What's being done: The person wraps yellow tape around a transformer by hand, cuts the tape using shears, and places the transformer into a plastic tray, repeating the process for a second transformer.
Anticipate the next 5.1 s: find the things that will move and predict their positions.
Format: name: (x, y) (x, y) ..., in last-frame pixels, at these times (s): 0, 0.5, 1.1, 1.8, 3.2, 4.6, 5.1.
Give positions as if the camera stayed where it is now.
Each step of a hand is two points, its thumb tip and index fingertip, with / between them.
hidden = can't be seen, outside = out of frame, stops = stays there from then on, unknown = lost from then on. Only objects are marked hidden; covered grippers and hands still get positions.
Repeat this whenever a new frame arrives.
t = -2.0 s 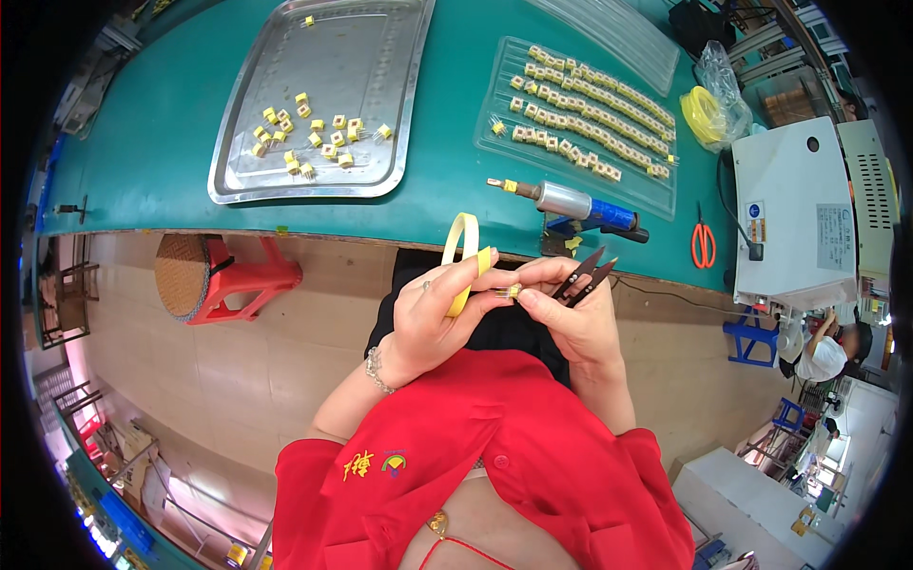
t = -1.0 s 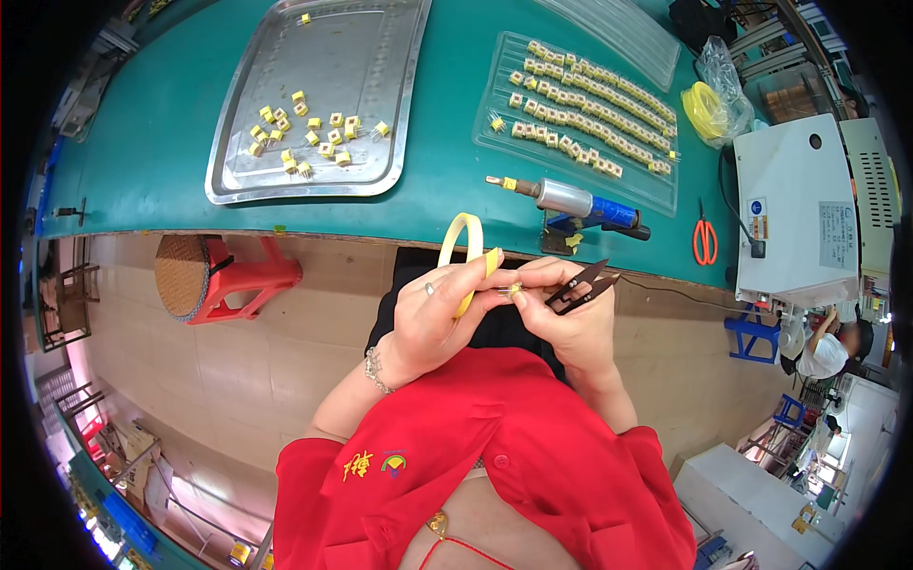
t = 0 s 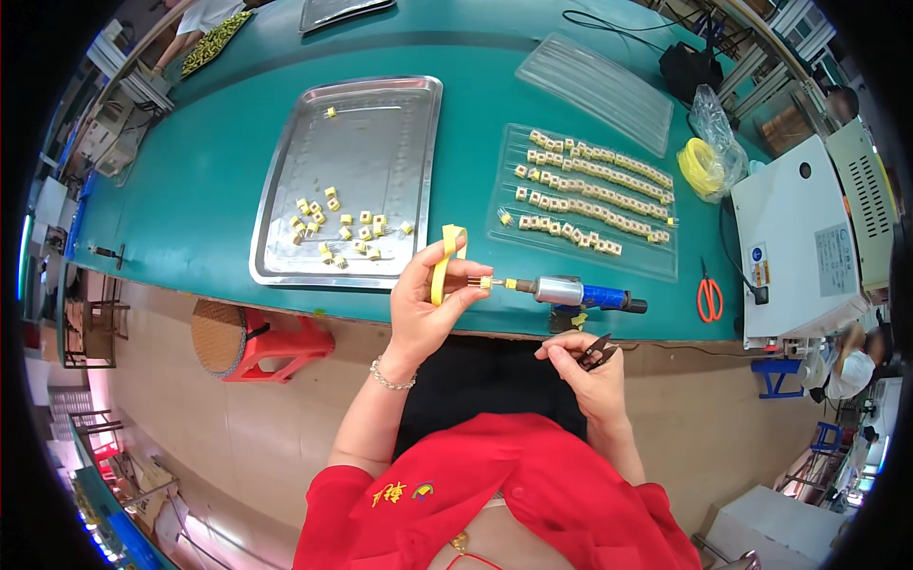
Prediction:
yellow tape roll: (444, 266) (462, 271) (482, 381) (495, 366) (493, 340) hidden (501, 315)
black thread shears: (596, 352) (583, 349) (568, 344) (584, 282) (605, 240) (655, 317) (715, 310)
black crank handle of the winding tool: (635, 306) (635, 306) (635, 306) hidden hidden (641, 302) (675, 292)
left hand: (477, 288)/(460, 238) (490, 291)/(477, 248) (485, 386)/(503, 363) (502, 371)/(513, 323) (488, 356)/(496, 316) unknown
right hand: (554, 350)/(548, 345) (542, 351)/(537, 346) (529, 349)/(517, 343) (537, 279)/(543, 280) (567, 233)/(566, 232) (629, 302)/(631, 296) (684, 299)/(686, 287)

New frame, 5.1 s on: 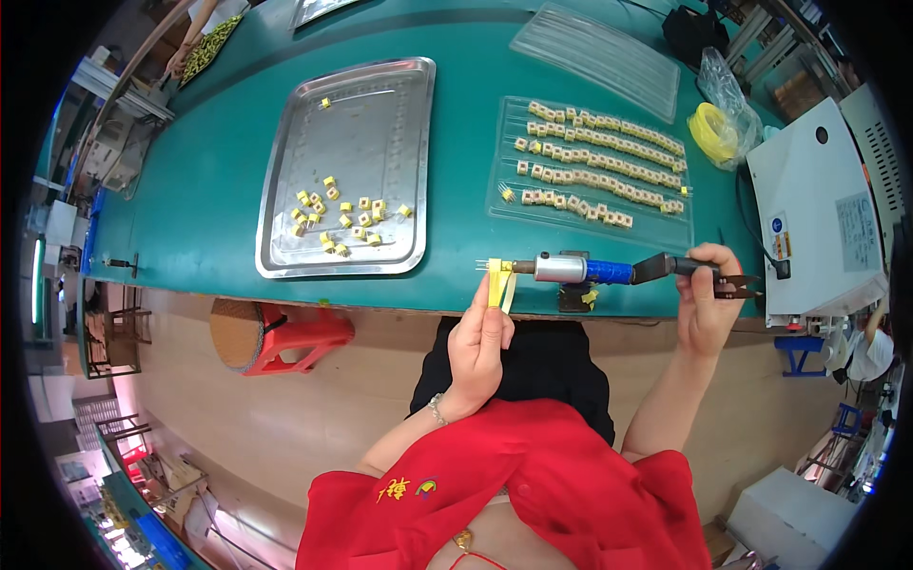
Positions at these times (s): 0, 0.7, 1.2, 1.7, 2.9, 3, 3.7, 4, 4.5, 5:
yellow tape roll: (504, 295) (503, 305) (492, 310) (488, 305) (484, 303) (484, 303) (486, 304) (504, 316) (490, 320) (490, 311)
black thread shears: (732, 286) (665, 297) (554, 301) (526, 307) (549, 229) (548, 227) (551, 230) (674, 278) (681, 345) (699, 251)
black crank handle of the winding tool: (688, 266) (650, 284) hidden hidden hidden hidden hidden (656, 280) (660, 323) (670, 225)
left hand: (493, 312)/(487, 272) (491, 325)/(492, 286) (501, 283)/(474, 216) (502, 274)/(484, 220) (506, 276)/(485, 227) (506, 276)/(485, 227) (503, 273)/(480, 223) (486, 304)/(494, 271) (493, 330)/(480, 288) (495, 322)/(477, 279)
right hand: (698, 275)/(700, 262) (640, 285)/(649, 274) (551, 270)/(539, 258) (549, 281)/(530, 264) (517, 267)/(529, 256) (520, 270)/(530, 258) (532, 262)/(534, 251) (657, 257)/(654, 246) (653, 329)/(658, 311) (667, 233)/(671, 215)

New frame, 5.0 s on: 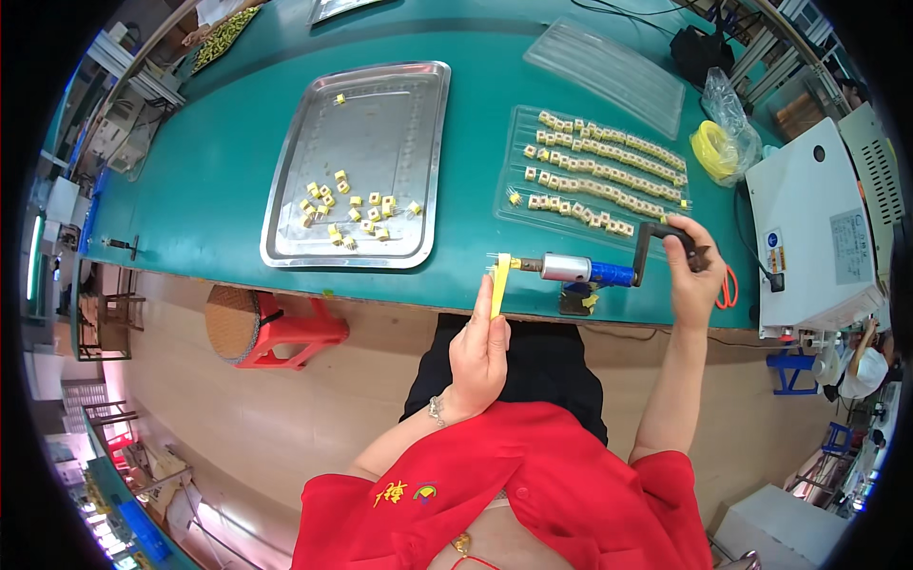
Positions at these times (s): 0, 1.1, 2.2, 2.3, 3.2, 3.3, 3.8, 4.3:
yellow tape roll: (495, 308) (496, 303) (496, 327) (490, 317) (488, 294) (485, 293) (482, 300) (502, 319)
black thread shears: (698, 258) (665, 321) (624, 290) (652, 314) (649, 327) (648, 326) (647, 320) (676, 251)
black crank handle of the winding tool: (671, 232) (648, 307) (650, 286) (651, 284) (625, 314) (624, 314) (624, 307) (651, 233)
left hand: (499, 318)/(484, 275) (497, 309)/(484, 268) (494, 294)/(510, 285) (491, 293)/(501, 274) (454, 252)/(472, 258) (450, 252)/(470, 258) (446, 264)/(467, 267) (483, 297)/(492, 276)
right hand: (667, 240)/(671, 223) (645, 298)/(640, 296) (628, 293)/(632, 262) (644, 281)/(654, 254) (624, 319)/(626, 307) (623, 320)/(625, 308) (621, 313)/(625, 300) (650, 241)/(656, 224)

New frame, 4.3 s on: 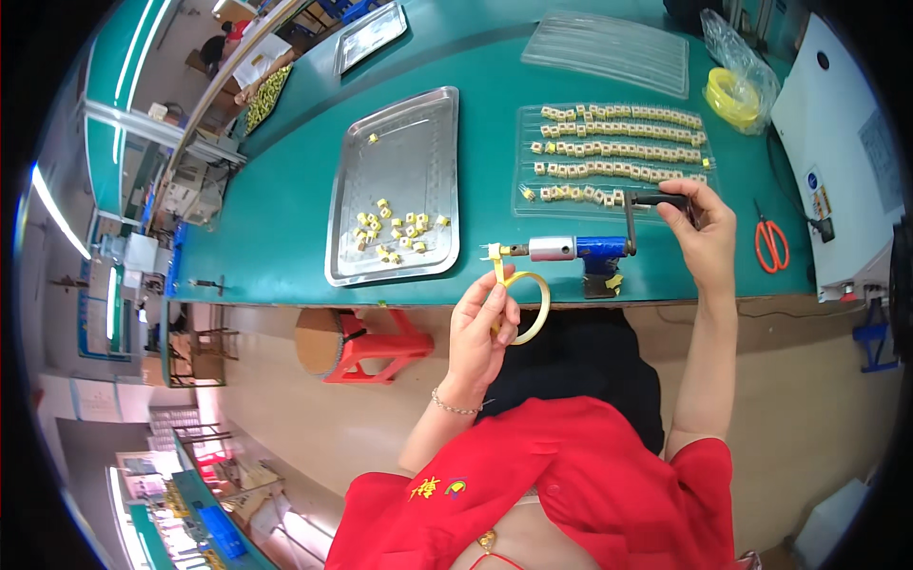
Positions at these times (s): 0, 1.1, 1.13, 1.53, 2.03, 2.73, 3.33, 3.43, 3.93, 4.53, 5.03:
yellow tape roll: (521, 308) (531, 322) (529, 320) (530, 310) (527, 327) (522, 308) (531, 302) (530, 299) (527, 295) (517, 314) (515, 314)
black thread shears: (693, 214) (724, 213) (714, 212) (694, 259) (721, 210) (697, 265) (700, 296) (704, 305) (721, 292) (542, 254) (539, 253)
black crank handle of the winding tool: (660, 199) (672, 189) (666, 189) (667, 240) (668, 189) (666, 246) (658, 271) (661, 280) (646, 260) stops
left hand: (498, 288)/(508, 269) (512, 307)/(527, 289) (512, 305)/(527, 286) (511, 297)/(525, 277) (508, 316)/(521, 293) (507, 298)/(519, 275) (510, 290)/(520, 267) (510, 286)/(520, 263) (508, 278)/(522, 258) (500, 276)/(527, 270) (499, 282)/(525, 278)
right hand: (662, 209)/(665, 189) (689, 197)/(692, 177) (680, 190)/(682, 173) (665, 243)/(670, 226) (682, 196)/(688, 174) (668, 250)/(674, 235) (670, 280)/(676, 264) (674, 288)/(680, 273) (694, 307)/(702, 275) (572, 260)/(547, 228) (565, 258)/(546, 226)

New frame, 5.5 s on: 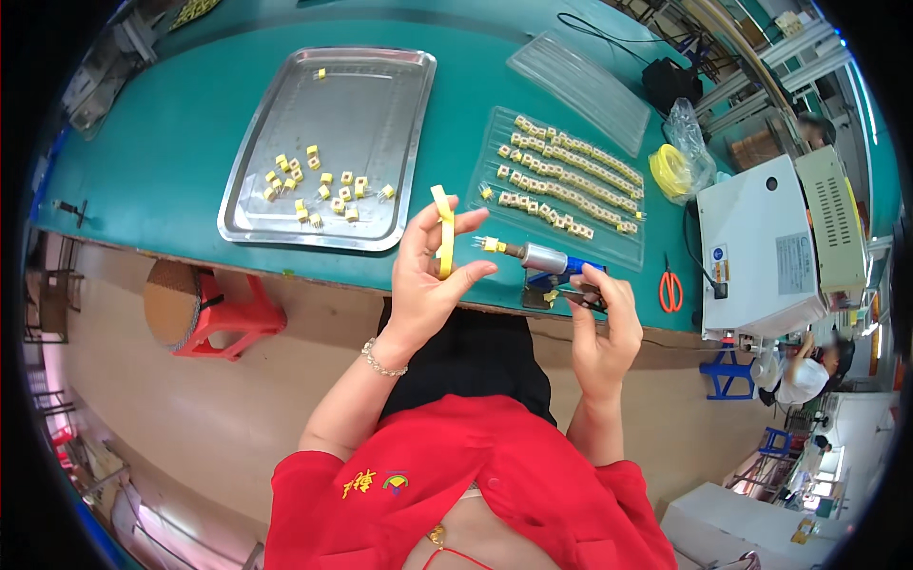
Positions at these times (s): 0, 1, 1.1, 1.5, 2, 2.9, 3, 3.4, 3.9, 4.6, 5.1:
yellow tape roll: (445, 239) (396, 284) (393, 283) (281, 173) (369, 292) (416, 311) (433, 318) (465, 356) (445, 315) (460, 314) (457, 306)
black thread shears: (585, 298) (525, 332) (531, 334) (541, 341) (648, 313) (675, 277) (653, 308) (542, 358) (567, 338) (566, 336) (552, 332)
small yellow transformer: (489, 245) (381, 291) (380, 291) (311, 167) (337, 128) stops
small yellow transformer: (588, 234) (588, 234) (588, 234) (588, 234) (588, 234) (646, 264) (614, 319) (493, 404) (485, 348) (501, 349) (500, 345)
left hand: (480, 257)/(448, 196) (356, 289)/(361, 242) (356, 294)/(359, 240) (312, 172)/(285, 144) (355, 300)/(345, 261) (435, 334)/(427, 290) (457, 351)/(451, 297) (484, 391)/(490, 337) (472, 343)/(461, 292) (480, 345)/(475, 295) (483, 345)/(485, 322)
right hand: (576, 302)/(587, 271) (487, 326)/(485, 315) (494, 326)/(492, 315) (513, 333)/(510, 323) (632, 287)/(619, 275) (641, 262)/(644, 241) (606, 304)/(612, 262) (504, 389)/(490, 310) (514, 347)/(511, 330) (508, 348)/(507, 336) (504, 345)/(503, 335)

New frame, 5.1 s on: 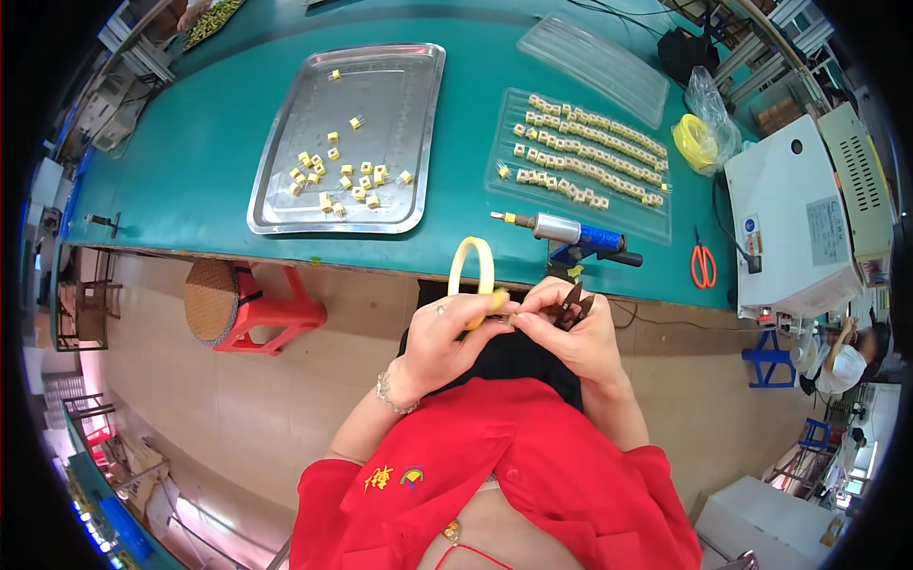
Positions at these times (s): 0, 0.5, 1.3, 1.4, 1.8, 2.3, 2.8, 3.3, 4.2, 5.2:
yellow tape roll: (472, 282) (464, 288) (466, 286) (463, 287) (474, 291) (469, 281) (468, 283) (471, 285) (468, 295) (480, 302)
left hand: (501, 322)/(499, 296) (495, 326)/(488, 299) (502, 327)/(501, 317) (496, 326)/(497, 306) (494, 325)/(484, 283) (502, 324)/(501, 306) (505, 327)/(503, 308) (508, 331)/(507, 313) (501, 336)/(480, 277) (501, 335)/(499, 303)

